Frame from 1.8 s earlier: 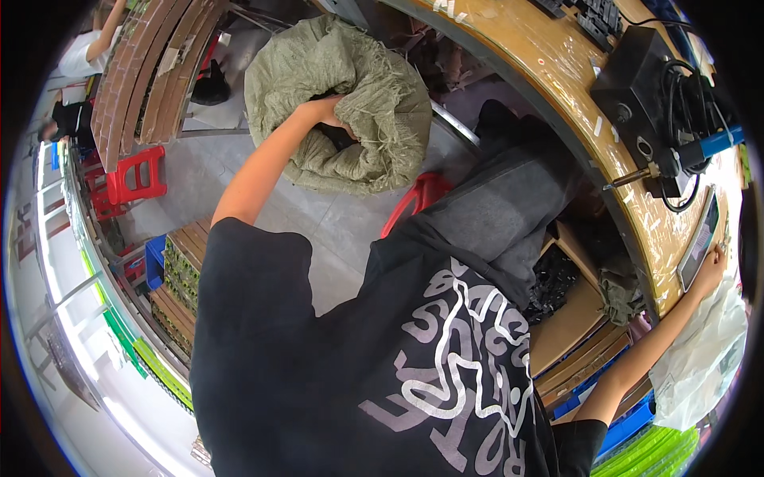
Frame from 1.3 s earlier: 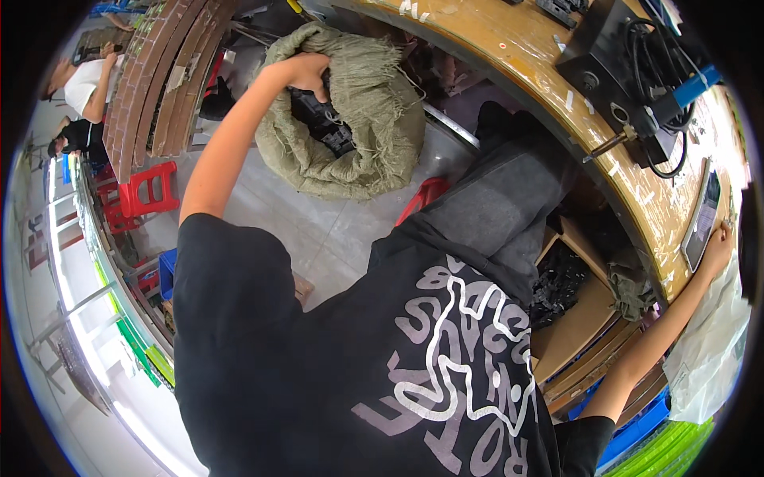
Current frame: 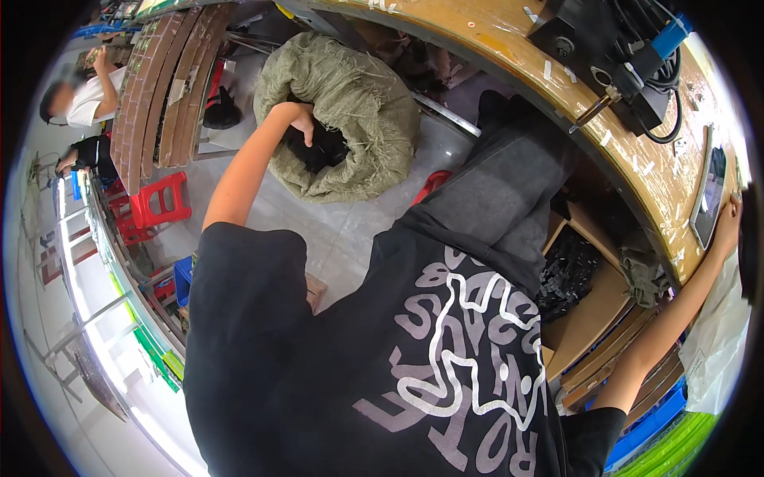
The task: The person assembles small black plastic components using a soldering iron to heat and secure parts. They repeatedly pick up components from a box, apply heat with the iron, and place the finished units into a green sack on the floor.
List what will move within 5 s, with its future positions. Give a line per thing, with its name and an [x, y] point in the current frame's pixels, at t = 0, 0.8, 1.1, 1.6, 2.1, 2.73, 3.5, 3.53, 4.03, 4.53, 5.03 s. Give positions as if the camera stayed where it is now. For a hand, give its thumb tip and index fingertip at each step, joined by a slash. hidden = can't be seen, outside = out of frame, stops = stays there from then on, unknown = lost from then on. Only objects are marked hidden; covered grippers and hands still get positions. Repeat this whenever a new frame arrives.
bunch of black plastic chassis plates: [318, 147] [285, 156] [271, 83] outside outside outside stops
black plastic chassis plate: hidden hidden hidden hidden hidden hidden [571, 240] [571, 245] [555, 275] [555, 264] [552, 263]
small silver metal pin: hidden hidden hidden hidden hidden hidden [640, 250] [635, 252] [612, 266] [586, 264] [580, 262]
left hand: [308, 145]/[313, 120] [270, 159]/[289, 133] [252, 99]/[266, 66] outside outside unknown
right hand: [730, 203]/[732, 196] [729, 201]/[731, 195] [729, 201]/[731, 193] [728, 201]/[728, 193] [729, 196]/[731, 190] [726, 191]/[730, 189] [643, 259]/[654, 258] [636, 261]/[647, 259] [615, 274]/[622, 268] [589, 272]/[599, 266] [583, 266]/[593, 261]

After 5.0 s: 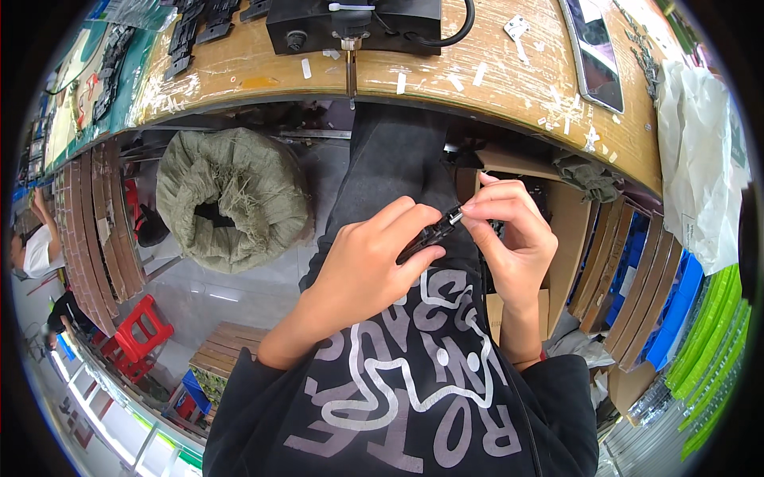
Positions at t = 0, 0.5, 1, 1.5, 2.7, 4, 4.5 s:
black plastic chassis plate: [427, 236] [426, 237] [426, 239] [427, 242] [398, 268] [368, 183] [367, 182]
small silver metal pin: [456, 218] [453, 219] [453, 220] [456, 222] [451, 228] [367, 104] [366, 103]
left hand: [436, 254]/[430, 223] [434, 258]/[430, 223] [440, 261]/[432, 227] [437, 269]/[429, 237] [401, 221]/[421, 212] [360, 141]/[358, 130] [358, 141]/[357, 127]
right hand: [465, 220]/[469, 210] [465, 220]/[468, 213] [464, 219]/[467, 212] [465, 222]/[484, 199] [452, 228]/[448, 218] [389, 198]/[391, 172] [388, 198]/[390, 171]

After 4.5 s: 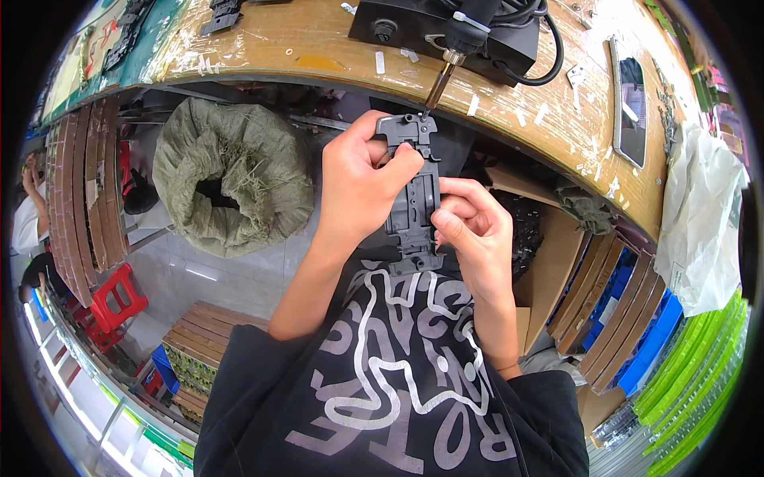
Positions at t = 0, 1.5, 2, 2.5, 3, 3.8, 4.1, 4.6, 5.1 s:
black plastic chassis plate: [413, 193] [409, 187] [411, 171] [408, 155] [406, 162] [422, 167] [424, 174] [412, 194] [433, 223]
small silver metal pin: [426, 113] [421, 110] hidden hidden hidden hidden hidden [405, 127] [445, 157]
left hand: [411, 150]/[411, 135] [408, 138]/[409, 124] [393, 128]/[395, 123] [379, 131]/[376, 133] [390, 147]/[379, 145] [406, 147]/[395, 152] [405, 151]/[395, 160] [404, 159]/[403, 148] [435, 191]/[439, 173]
right hand: [434, 213]/[435, 185] [434, 204]/[432, 175] [455, 191]/[446, 168] [407, 232]/[408, 220] [415, 203]/[414, 191] [425, 214]/[430, 199] [421, 225]/[425, 214] [460, 218]/[473, 200] [428, 238]/[424, 215]

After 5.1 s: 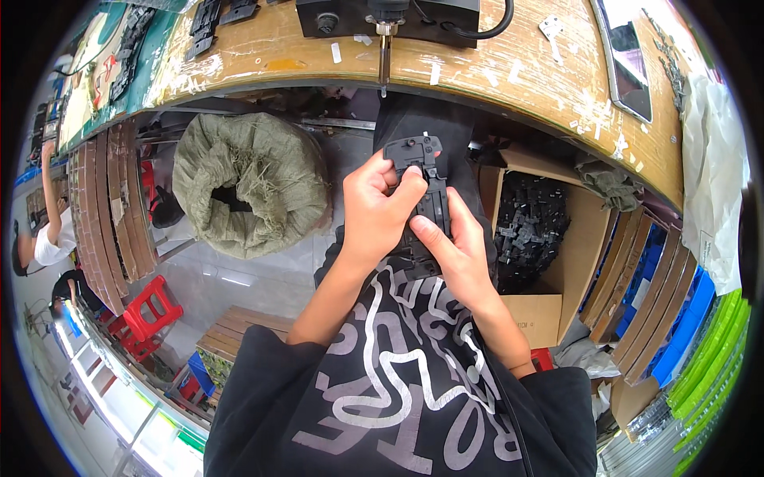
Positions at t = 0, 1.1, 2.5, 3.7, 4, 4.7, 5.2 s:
black plastic chassis plate: [421, 203] [395, 173] hidden hidden hidden hidden hidden
black plastic chassis plate: hidden hidden hidden [157, 82] [188, 113] [335, 188] [451, 243]
small silver metal pin: [426, 135] [389, 93] hidden hidden hidden hidden hidden
left hand: [420, 170]/[424, 152] [386, 130]/[390, 114] [253, 119]/[252, 119] [187, 88]/[180, 84] [214, 128]/[195, 114] [361, 245]/[331, 164] [452, 265]/[465, 229]
right hand: [416, 219]/[414, 197] [387, 179]/[386, 168] [532, 199]/[548, 199] [657, 55]/[656, 52] [666, 65]/[664, 61] [656, 73]/[662, 70] [500, 232]/[517, 214]

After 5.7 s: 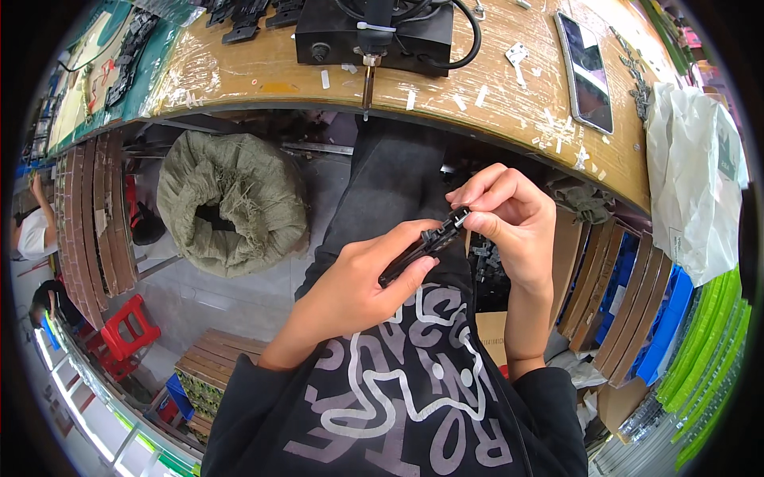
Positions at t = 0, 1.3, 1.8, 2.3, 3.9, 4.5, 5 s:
black plastic chassis plate: [424, 247] [358, 201] [367, 192] [366, 192] [365, 183] stops
small silver metal pin: [461, 219] [353, 131] [367, 119] [367, 118] [371, 113] stops
left hand: [423, 263]/[434, 231] [346, 150]/[350, 145] [358, 138]/[359, 135] [357, 137]/[359, 135] [357, 131]/[357, 123] stops
right hand: [465, 219]/[477, 211] [397, 211]/[396, 163] [391, 217]/[391, 178] [390, 216]/[389, 176] [389, 206]/[386, 170] stops

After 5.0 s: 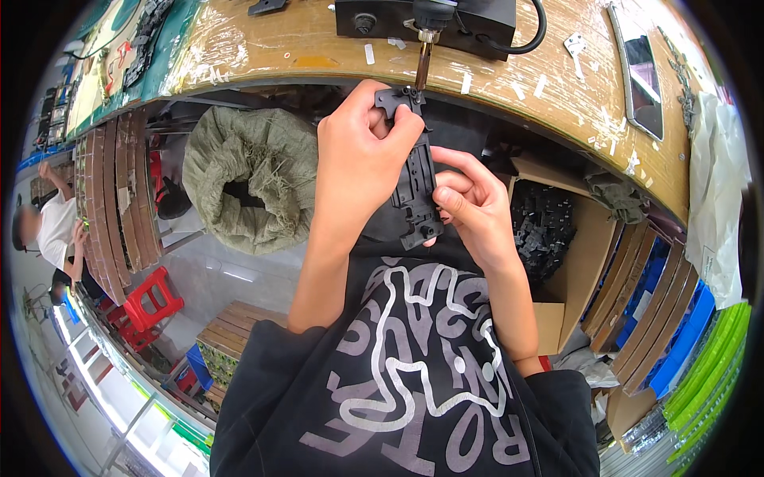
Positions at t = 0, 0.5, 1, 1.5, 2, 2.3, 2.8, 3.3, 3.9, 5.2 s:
black plastic chassis plate: hidden hidden hidden hidden outside outside [222, 146] [496, 235] [435, 198] [464, 231]
small silver metal pin: hidden hidden hidden hidden hidden hidden hidden [585, 225] [528, 207] [482, 222]
left hand: [406, 112]/[400, 105] [407, 115]/[401, 109] [410, 121]/[405, 115] [260, 26]/[239, 40] outside [216, 2]/[193, 0] [273, 199]/[239, 122] [442, 260]/[450, 193] [423, 214]/[397, 148] [469, 241]/[468, 224]
right hand: [436, 192]/[430, 155] [436, 196]/[434, 156] [438, 202]/[439, 162] [549, 225]/[554, 220] [663, 204]/[665, 189] [679, 76]/[675, 63] [680, 67]/[678, 62] [579, 228]/[594, 215] [529, 230]/[531, 213] [491, 221]/[493, 210]

